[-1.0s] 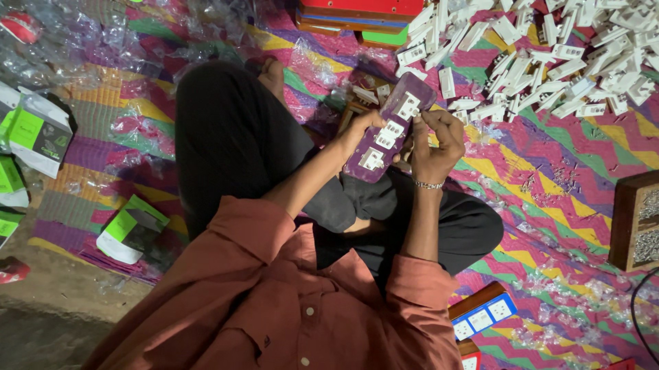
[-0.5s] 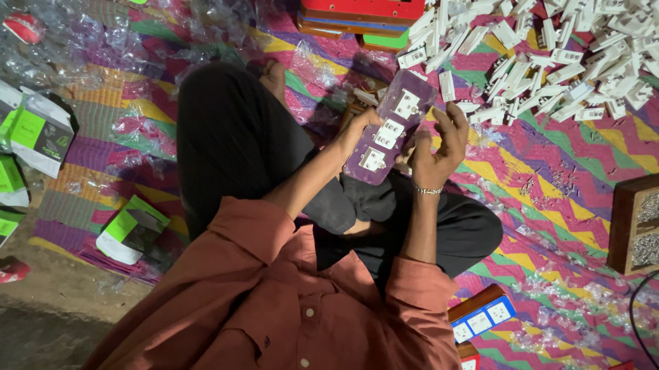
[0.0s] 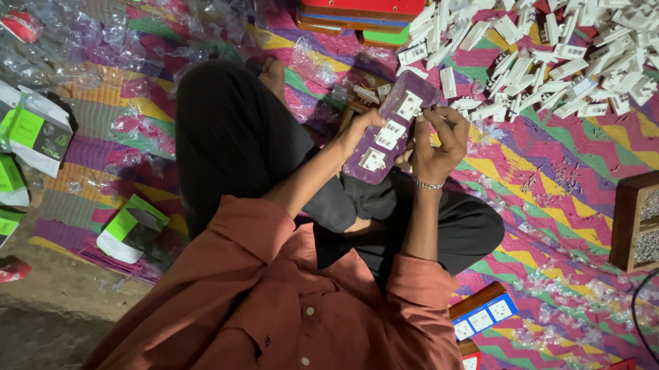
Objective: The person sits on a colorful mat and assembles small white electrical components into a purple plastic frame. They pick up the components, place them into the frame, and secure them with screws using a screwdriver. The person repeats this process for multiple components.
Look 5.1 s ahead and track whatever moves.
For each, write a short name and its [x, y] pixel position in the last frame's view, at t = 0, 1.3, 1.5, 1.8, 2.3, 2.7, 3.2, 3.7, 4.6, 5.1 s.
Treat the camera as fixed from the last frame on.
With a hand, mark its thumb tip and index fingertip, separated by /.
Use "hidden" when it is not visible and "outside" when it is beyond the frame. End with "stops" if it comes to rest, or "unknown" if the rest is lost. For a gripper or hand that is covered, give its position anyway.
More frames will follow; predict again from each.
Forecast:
purple plastic frame with white sockets and switches: [390, 128] [391, 127] [391, 125] [390, 125] [391, 125] [388, 125] [376, 119] [380, 120] stops
small metal screw: hidden hidden hidden hidden hidden hidden hidden hidden [436, 147] [424, 136]
left hand: [380, 118]/[399, 123] [378, 116]/[395, 120] [377, 116]/[398, 118] [377, 115]/[399, 116] [376, 116]/[394, 116] [373, 116]/[395, 118] [365, 108]/[383, 113] [390, 142]/[411, 115] [386, 149]/[406, 121] [390, 155]/[406, 130]
right hand: [421, 119]/[427, 112] [427, 136]/[424, 120] [426, 138]/[422, 120] [427, 138]/[419, 120] [428, 139]/[428, 119] [415, 137]/[422, 94] [408, 129]/[410, 100] [527, 174]/[533, 169] [446, 153]/[444, 152] [420, 145]/[417, 144]

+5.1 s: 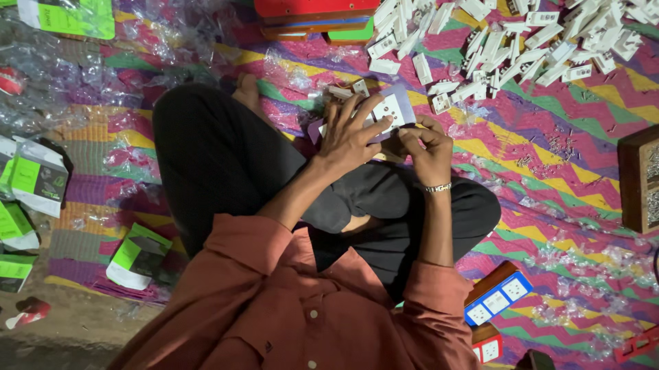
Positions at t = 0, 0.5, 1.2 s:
small metal screw: [408, 125] [408, 127] [393, 125]

